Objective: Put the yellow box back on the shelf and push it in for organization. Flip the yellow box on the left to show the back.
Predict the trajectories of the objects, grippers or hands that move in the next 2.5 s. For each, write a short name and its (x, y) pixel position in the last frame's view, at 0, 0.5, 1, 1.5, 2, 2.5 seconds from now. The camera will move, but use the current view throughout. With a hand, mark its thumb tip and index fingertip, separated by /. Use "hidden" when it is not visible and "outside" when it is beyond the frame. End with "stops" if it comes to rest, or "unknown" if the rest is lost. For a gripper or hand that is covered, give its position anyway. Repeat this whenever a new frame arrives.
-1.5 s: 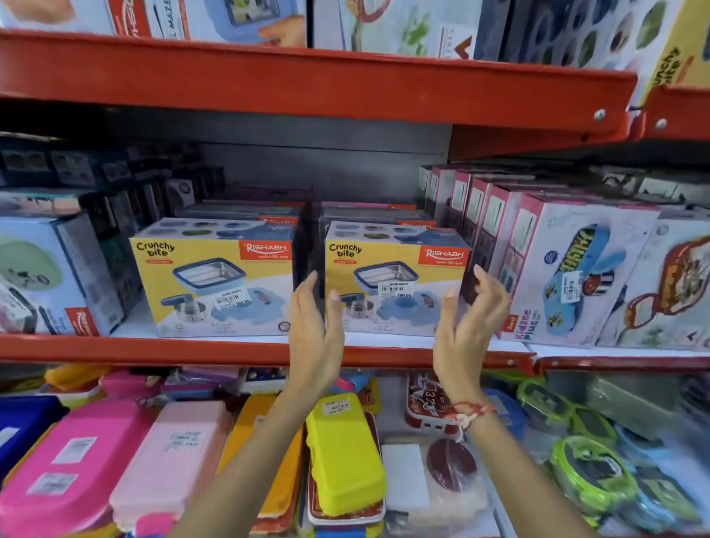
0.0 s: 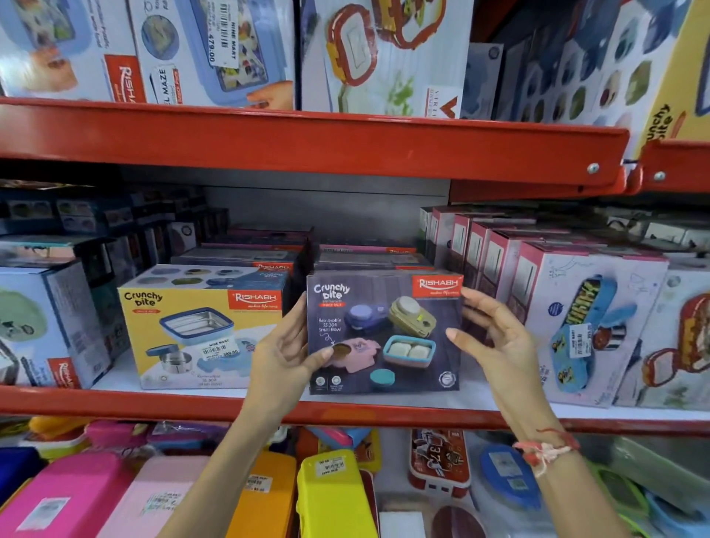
yellow Crunchy Bite lunchbox carton with dark back: (204, 328) (204, 328) (204, 328) (204, 328) (193, 299) (205, 327)
left hand: (327, 359)/(306, 298) (327, 361)/(304, 303) (145, 327)/(158, 307) (63, 288)/(142, 324) (86, 294)/(108, 271) (132, 350)/(128, 311)
right hand: (448, 338)/(460, 293) (441, 344)/(459, 306) (274, 320)/(284, 297) (268, 284)/(252, 303) (237, 287)/(253, 249) (237, 351)/(252, 301)

